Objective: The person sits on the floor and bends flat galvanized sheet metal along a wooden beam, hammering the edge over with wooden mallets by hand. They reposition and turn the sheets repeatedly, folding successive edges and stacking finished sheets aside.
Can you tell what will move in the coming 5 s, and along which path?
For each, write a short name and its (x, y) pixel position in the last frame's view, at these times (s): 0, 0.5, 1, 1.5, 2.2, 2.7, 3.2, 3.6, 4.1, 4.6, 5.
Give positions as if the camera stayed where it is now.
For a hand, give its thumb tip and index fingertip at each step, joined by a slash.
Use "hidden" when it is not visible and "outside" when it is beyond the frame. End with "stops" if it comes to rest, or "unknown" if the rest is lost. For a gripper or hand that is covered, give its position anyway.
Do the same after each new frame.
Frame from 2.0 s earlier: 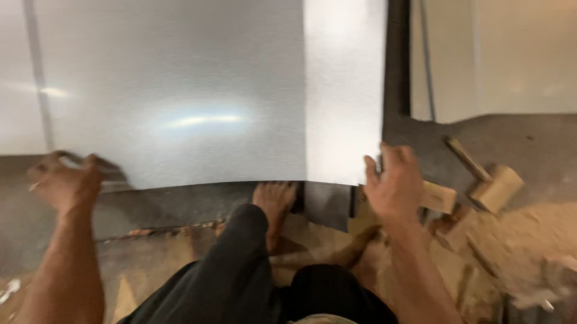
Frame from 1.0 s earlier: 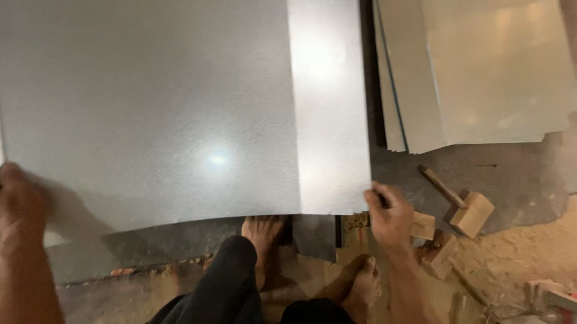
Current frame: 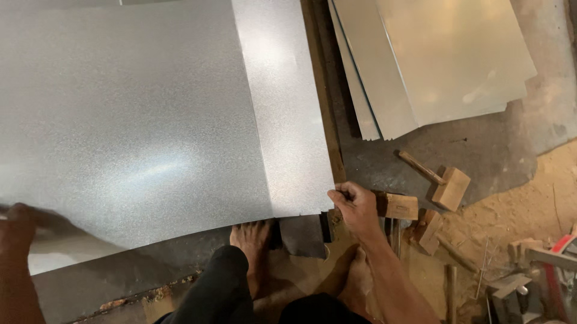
large galvanized metal sheet: (158, 117) (223, 164) (203, 110) (166, 121) (154, 119) (161, 116) (160, 124) (152, 126) (139, 125) (145, 124) (153, 121)
wooden mallet with dark handle: (396, 217) (396, 217) (397, 216) (340, 197) (369, 169) (523, 189) (537, 202) (421, 145) (334, 5) outside outside
right hand: (330, 193)/(332, 193) (344, 202)/(346, 210) (392, 250)/(398, 251) (350, 254)/(350, 261) (371, 239)/(373, 245) (404, 233)/(393, 234) (456, 189)/(453, 191) (349, 176)/(349, 174) (344, 63)/(339, 83) (357, 43)/(352, 61) (343, 42)/(344, 57)

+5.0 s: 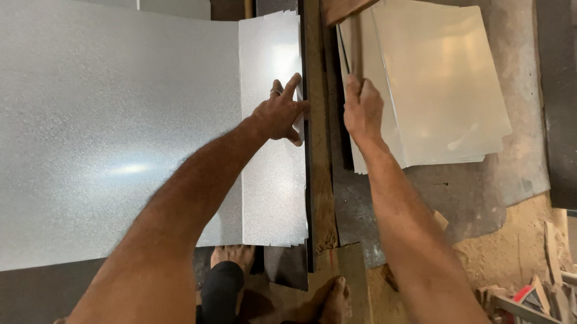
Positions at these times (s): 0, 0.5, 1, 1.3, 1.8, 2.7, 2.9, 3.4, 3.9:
large galvanized metal sheet: (144, 131) (153, 129) (158, 134) (159, 137) (157, 141) (169, 175) (172, 171) (179, 168) (188, 159)
wooden mallet with dark handle: (354, 20) (427, 40) (389, 73) (383, 99) (334, 164) (360, 245) (354, 242) (340, 226) (386, 261)
left hand: (297, 144)/(309, 110) (298, 149)/(296, 89) (294, 149)/(291, 89) (290, 147)/(291, 89) (286, 147)/(288, 89) (261, 236)/(291, 229) (264, 231)/(289, 226) stops
right hand: (345, 80)/(344, 93) (361, 100)/(355, 105) (355, 148)/(350, 158) (353, 174)/(349, 181) (354, 224)/(352, 224) (346, 299)/(346, 301) (350, 291)/(352, 301) (341, 276)/(345, 278) (365, 272)/(345, 273)

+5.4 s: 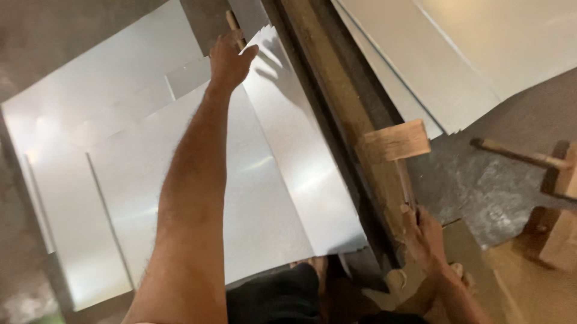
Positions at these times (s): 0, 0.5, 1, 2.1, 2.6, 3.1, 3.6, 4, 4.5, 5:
large galvanized metal sheet: (230, 180) (210, 185) (212, 187) (215, 176) (209, 179) (204, 188) (205, 188) (206, 184) (213, 188) (223, 192)
wooden mallet with dark handle: (398, 155) (375, 85) (329, 12) (336, 8) (346, 98) (399, 187) (375, 57) (312, 82) (382, 102) (422, 146)
left hand: (259, 47)/(246, 31) (275, 33)/(270, 29) (278, 33)/(274, 29) (278, 35)/(273, 31) (283, 64)/(278, 36) (342, 178)/(320, 117) (351, 187)/(325, 123) (352, 189)/(325, 124) (351, 187)/(321, 124) (348, 186)/(319, 124)
right hand: (405, 206)/(410, 219) (393, 142)/(394, 157) (354, 80)/(362, 81) (350, 65)/(355, 78) (377, 152)/(387, 151) (411, 246)/(423, 245) (365, 126)/(379, 125) (347, 120)/(370, 125) (389, 161)/(400, 161) (422, 226)/(435, 228)

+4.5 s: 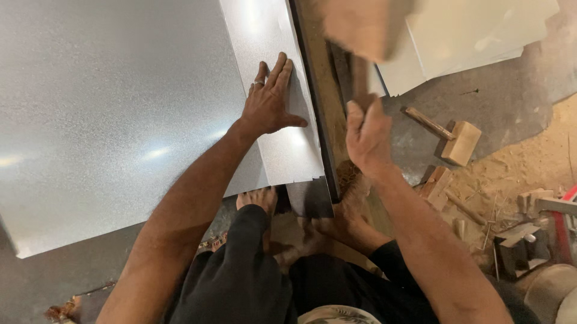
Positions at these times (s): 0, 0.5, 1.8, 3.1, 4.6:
large galvanized metal sheet: (149, 103) (163, 111) (145, 97) (145, 94) (150, 92)
wooden mallet with dark handle: (362, 43) (383, 93) outside outside (408, 69)
left hand: (305, 130)/(289, 60) (301, 130)/(287, 60) (292, 104)/(278, 33) (294, 98)/(276, 32) (292, 96)/(276, 29)
right hand: (357, 100)/(361, 105) (369, 161)/(375, 166) (374, 45)/(358, 57) (402, 14)/(375, 31) (363, 107)/(350, 119)

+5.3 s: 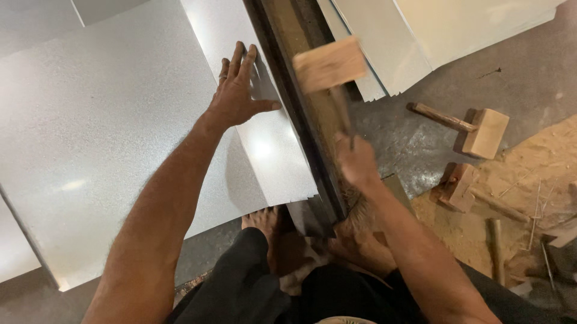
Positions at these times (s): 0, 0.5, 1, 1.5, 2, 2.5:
large galvanized metal sheet: (149, 131) (163, 128) (172, 143) (161, 127) (157, 124) (156, 124)
wooden mallet with dark handle: (334, 79) (483, 130) (353, 171) (390, 151) (386, 111) (296, 43)
left hand: (278, 110)/(252, 47) (269, 110)/(259, 61) (264, 118)/(263, 80) (264, 116)/(265, 67) (265, 119)/(245, 51) (273, 122)/(247, 49)
right hand: (366, 120)/(360, 140) (418, 184)/(401, 190) (376, 216)/(368, 223) (374, 173)/(365, 190) (367, 133)/(359, 146) (322, 89)/(319, 101)

